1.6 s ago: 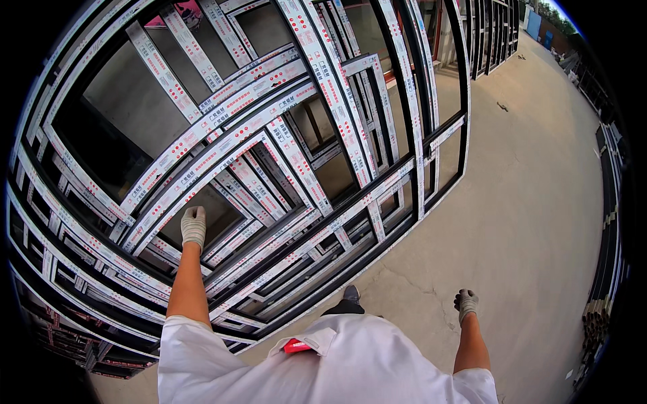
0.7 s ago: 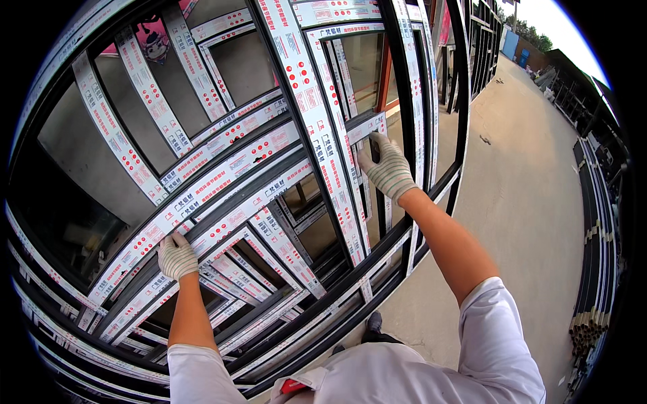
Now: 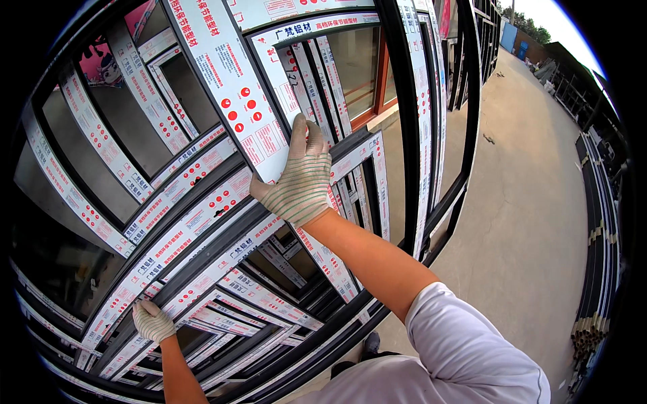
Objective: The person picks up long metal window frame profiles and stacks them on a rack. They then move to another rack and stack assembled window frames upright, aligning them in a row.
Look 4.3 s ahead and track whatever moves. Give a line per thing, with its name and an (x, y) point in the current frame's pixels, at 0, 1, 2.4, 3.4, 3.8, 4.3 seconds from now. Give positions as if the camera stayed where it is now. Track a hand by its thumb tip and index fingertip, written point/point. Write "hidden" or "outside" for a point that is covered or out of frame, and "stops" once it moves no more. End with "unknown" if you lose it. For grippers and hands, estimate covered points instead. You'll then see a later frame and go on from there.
large black window frame with white printed film: (222, 258) (246, 239) (248, 237) (246, 238) (245, 241) (240, 239)
left hand: (144, 300)/(149, 307) (142, 296)/(141, 299) (144, 300)/(141, 297) (140, 296)/(137, 297) (142, 297)/(143, 300) (142, 298)/(144, 303)
right hand: (268, 174)/(308, 116) (263, 187)/(304, 121) stops

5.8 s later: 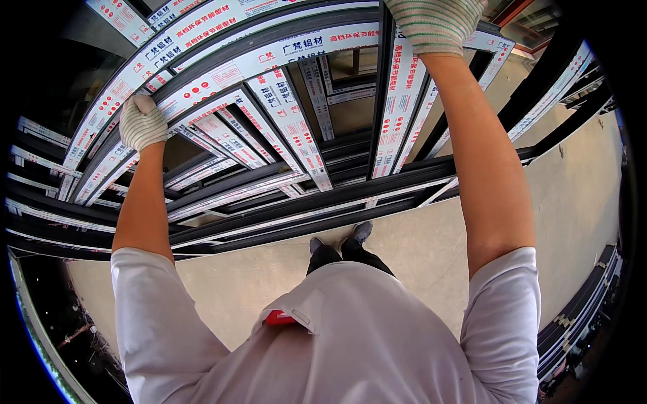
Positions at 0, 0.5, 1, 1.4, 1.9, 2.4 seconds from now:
large black window frame with white printed film: (273, 56) (258, 68) (217, 75) (191, 87) (171, 103) (150, 121)
left hand: (143, 95)/(145, 99) (149, 90)/(149, 92) (147, 98)/(150, 95) (275, 275)/(274, 274) (289, 312)/(295, 310) (307, 314)/(310, 312)

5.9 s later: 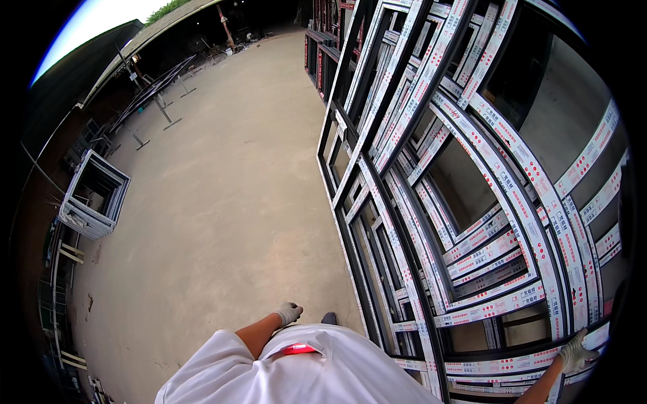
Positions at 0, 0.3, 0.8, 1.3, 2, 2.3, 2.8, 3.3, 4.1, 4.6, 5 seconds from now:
large black window frame with white printed film: (505, 182) (523, 211) (535, 240) (532, 238) (534, 237) (532, 223) (525, 201) stops
left hand: (301, 308)/(299, 312) (302, 311)/(301, 315) (302, 322)/(301, 325) (290, 331)/(290, 334) (285, 349)/(285, 351) (284, 339)/(285, 342) (274, 303)/(275, 306) (260, 295)/(263, 299) (270, 163)/(274, 163) (273, 177)/(275, 186) (307, 243)/(303, 241)

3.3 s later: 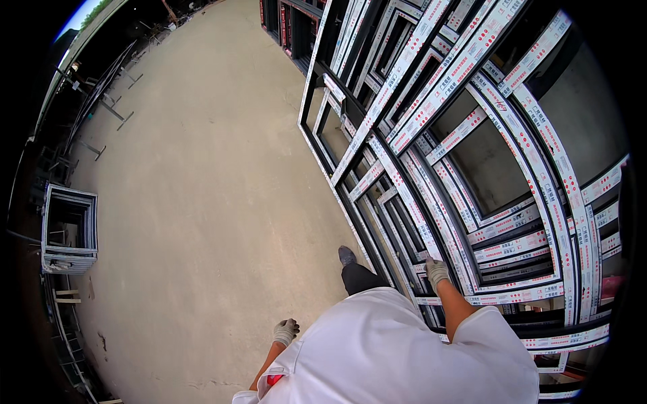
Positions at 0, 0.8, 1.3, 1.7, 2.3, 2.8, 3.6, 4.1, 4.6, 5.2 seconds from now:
left hand: (290, 320)/(293, 322) (272, 183)/(278, 182) (314, 240)/(318, 251) (342, 269)/(334, 265) (415, 298)/(413, 298) (430, 380)/(426, 376) outside outside outside outside
right hand: (425, 256)/(422, 266) (268, 210)/(272, 211) (260, 230)/(263, 231) (352, 302)/(353, 301) outside outside outside outside outside outside

